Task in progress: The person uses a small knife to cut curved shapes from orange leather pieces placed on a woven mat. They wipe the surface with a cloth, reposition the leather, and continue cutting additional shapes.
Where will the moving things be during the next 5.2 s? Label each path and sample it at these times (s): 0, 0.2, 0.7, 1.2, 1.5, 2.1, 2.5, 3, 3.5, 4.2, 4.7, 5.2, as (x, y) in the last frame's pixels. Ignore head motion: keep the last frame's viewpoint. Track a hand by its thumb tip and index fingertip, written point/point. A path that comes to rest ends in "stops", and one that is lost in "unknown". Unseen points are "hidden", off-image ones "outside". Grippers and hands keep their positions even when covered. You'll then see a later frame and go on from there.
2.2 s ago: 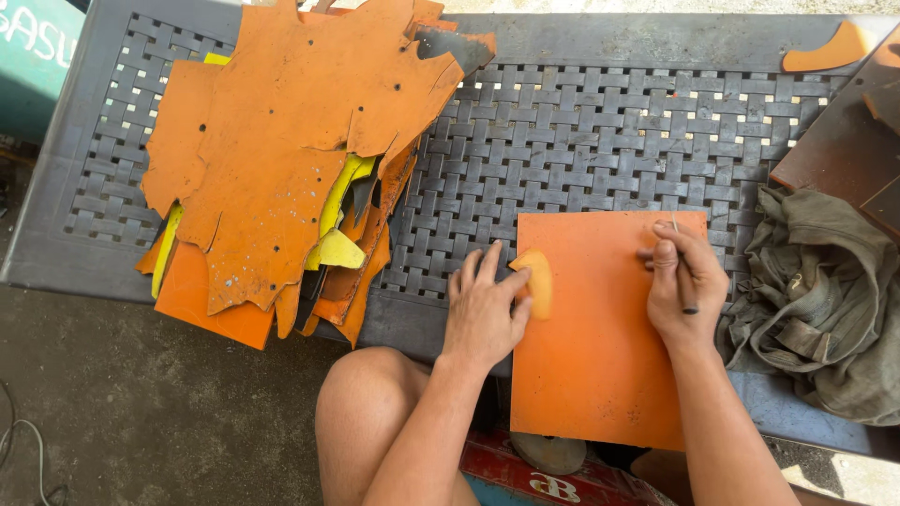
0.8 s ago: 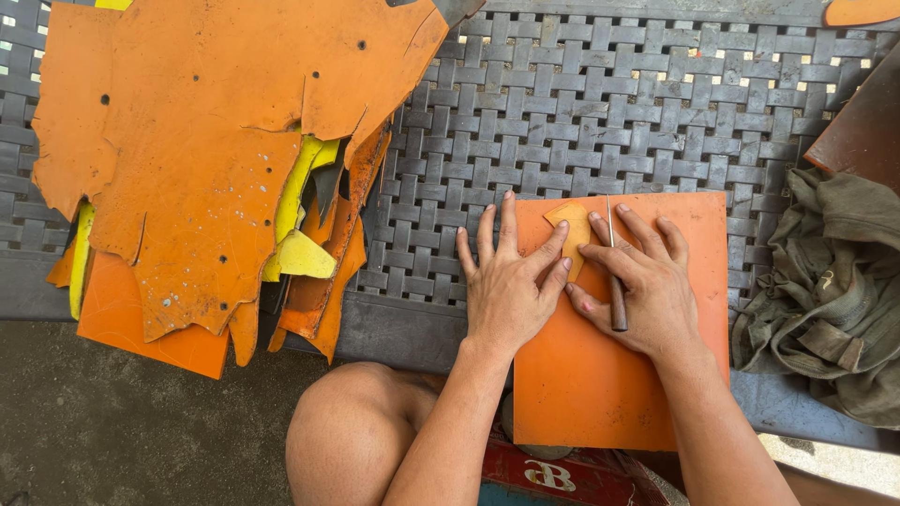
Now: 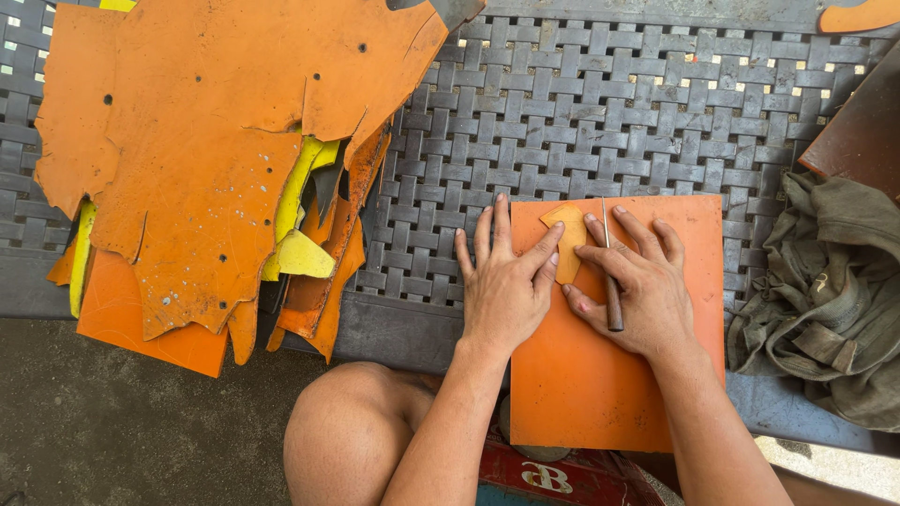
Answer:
pointed knife tool with brown handle: (612, 284) (613, 285) (612, 285) (611, 285) (611, 285) (609, 285) (609, 286) (705, 207) (659, 146) (662, 252) (628, 380) (577, 368)
left hand: (556, 260)/(563, 231) (541, 260)/(561, 234) (540, 262)/(561, 236) (541, 260)/(562, 237) (542, 261)/(562, 238) (542, 262)/(563, 236) (555, 269)/(563, 234) (548, 261)/(553, 244) (540, 259)/(564, 221) (542, 259)/(560, 227) (555, 250)/(551, 254) (562, 241)/(561, 246)
right hand: (567, 292)/(580, 252) (567, 291)/(580, 252) (569, 291)/(579, 253) (567, 291)/(578, 253) (567, 291)/(578, 254) (565, 291)/(576, 254) (566, 292)/(577, 254) (651, 178)/(616, 186) (623, 125)/(603, 167) (622, 213)/(607, 226) (609, 330)/(597, 316) (550, 323)/(556, 307)

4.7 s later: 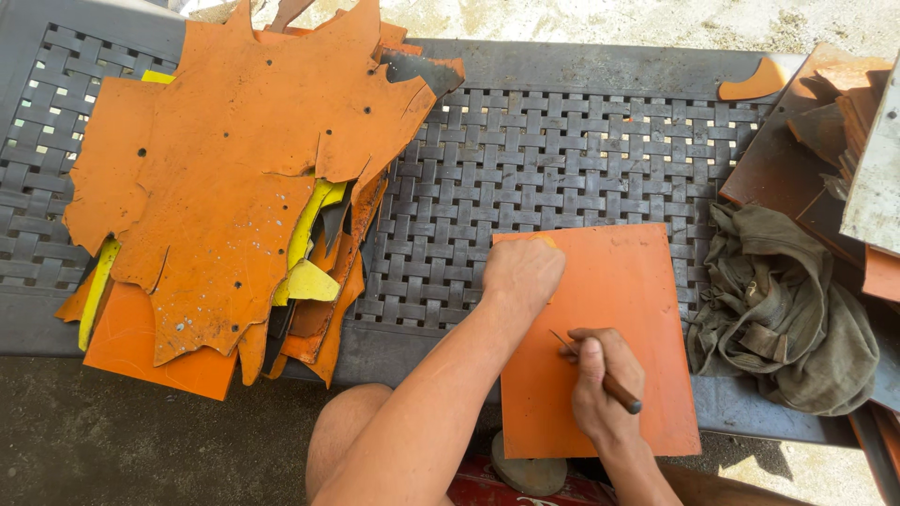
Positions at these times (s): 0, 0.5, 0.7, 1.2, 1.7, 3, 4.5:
pointed knife tool with brown handle: (607, 382) (562, 373) (563, 373) (562, 374) (560, 375) (528, 212) (579, 146)
left hand: (535, 277)/(532, 281) (541, 269)/(541, 274) (540, 270)/(541, 274) (545, 270)/(544, 273) (543, 274)/(543, 276) (561, 273)/(560, 276) (562, 276)/(554, 264)
right hand: (587, 338)/(576, 329) (536, 334)/(540, 320) (535, 337)/(539, 323) (538, 333)/(538, 324) (539, 335)/(541, 327) (497, 245)/(532, 256) (564, 171)/(583, 178)

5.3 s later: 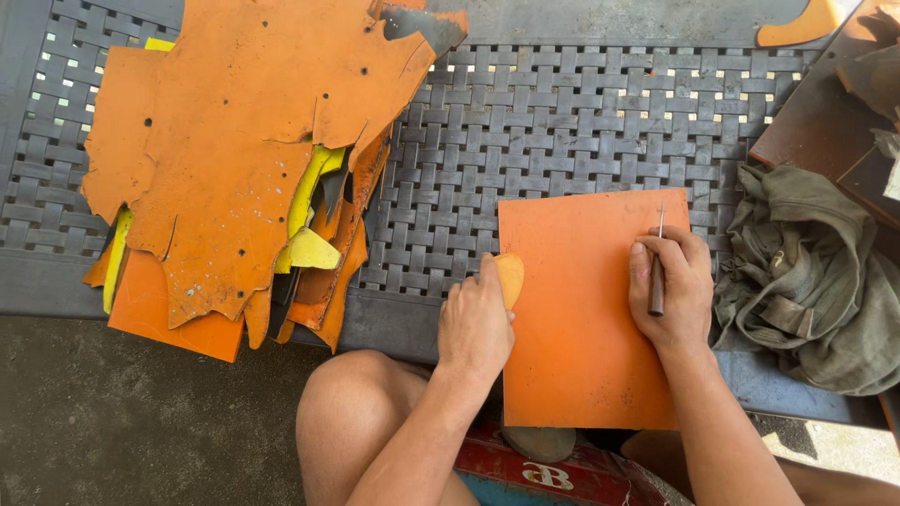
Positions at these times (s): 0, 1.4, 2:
small curved orange template: (509, 280) (588, 226) (587, 226)
pointed knife tool with brown handle: (657, 274) (624, 281) (624, 283)
left hand: (504, 310)/(491, 259) (582, 260)/(579, 224) (572, 247)/(581, 222)
right hand: (638, 252)/(643, 244) (591, 270)/(598, 244) (590, 269)/(597, 244)

